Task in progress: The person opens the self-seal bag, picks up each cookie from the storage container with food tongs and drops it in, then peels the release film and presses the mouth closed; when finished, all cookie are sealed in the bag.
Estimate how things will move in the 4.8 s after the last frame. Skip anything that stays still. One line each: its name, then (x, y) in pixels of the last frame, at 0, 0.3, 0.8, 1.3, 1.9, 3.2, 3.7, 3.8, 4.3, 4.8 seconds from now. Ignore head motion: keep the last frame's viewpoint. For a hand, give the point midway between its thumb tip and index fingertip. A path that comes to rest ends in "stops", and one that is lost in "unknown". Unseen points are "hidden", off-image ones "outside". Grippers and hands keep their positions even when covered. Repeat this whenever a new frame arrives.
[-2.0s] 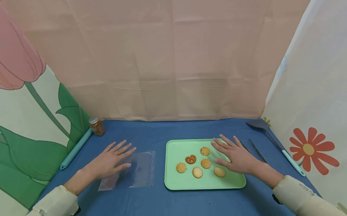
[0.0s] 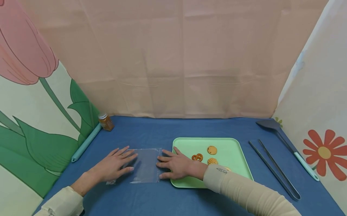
clear self-seal plastic bag: (138, 166) (139, 165) (142, 163) (142, 163) (142, 163) (141, 159) (142, 157) stops
left hand: (133, 162) (135, 161) (142, 161) (144, 162) (143, 162) (141, 160) (139, 158) stops

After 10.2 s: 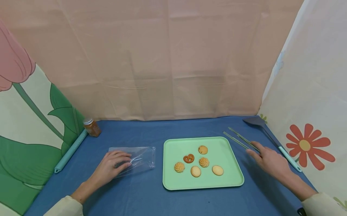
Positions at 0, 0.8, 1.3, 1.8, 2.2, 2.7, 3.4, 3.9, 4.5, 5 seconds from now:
metal food tongs: (250, 147) (243, 148) (240, 147) (236, 150) (235, 150) (229, 154) (217, 165) (213, 167) stops
right hand: (245, 148) (237, 148) (235, 148) (230, 149) (229, 150) (223, 155) (211, 166) (206, 168) stops

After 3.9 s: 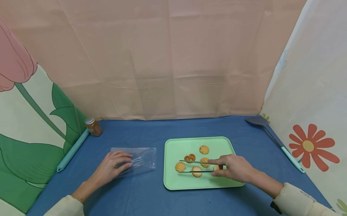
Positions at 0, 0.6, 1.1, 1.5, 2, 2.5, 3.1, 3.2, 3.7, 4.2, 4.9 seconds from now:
metal food tongs: (214, 167) (214, 167) (213, 167) (214, 167) (213, 168) (214, 166) (212, 163) (212, 163) (205, 162) (198, 161) (188, 161)
round swirl butter cookie: (181, 167) (181, 167) (181, 167) (180, 166) (181, 166) (180, 164) (178, 161) (177, 161) (171, 160) (165, 160) (155, 161)
right hand: (207, 169) (207, 169) (206, 168) (206, 168) (206, 168) (206, 167) (204, 165) (203, 164) (197, 164) (191, 163) (180, 163)

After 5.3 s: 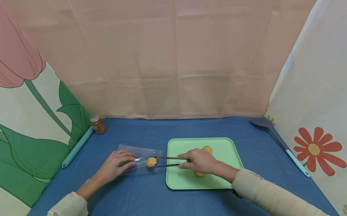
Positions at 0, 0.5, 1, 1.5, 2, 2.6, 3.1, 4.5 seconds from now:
metal food tongs: (184, 161) (177, 163) (171, 160) (167, 160) (165, 159) (163, 159) (162, 160) (166, 161)
round swirl butter cookie: (151, 162) (145, 164) (139, 161) (137, 160) (135, 159) hidden hidden hidden
right hand: (176, 163) (169, 165) (162, 162) (157, 161) (155, 160) (154, 161) (152, 162) (156, 162)

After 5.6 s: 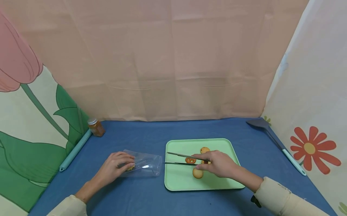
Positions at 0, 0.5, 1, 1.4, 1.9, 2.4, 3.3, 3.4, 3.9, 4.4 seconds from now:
metal food tongs: (200, 161) (214, 162) (221, 162) (223, 163) (223, 162) (223, 162) (224, 162) (223, 162) (220, 161) (212, 160)
brown pretzel-shaped cookie: (190, 160) (190, 160) (190, 160) (190, 160) (190, 160) (190, 160) (190, 159) (189, 158) (186, 158) (178, 157)
right hand: (192, 163) (206, 163) (214, 162) (216, 162) (216, 162) (216, 162) (216, 162) (216, 162) (213, 161) (205, 161)

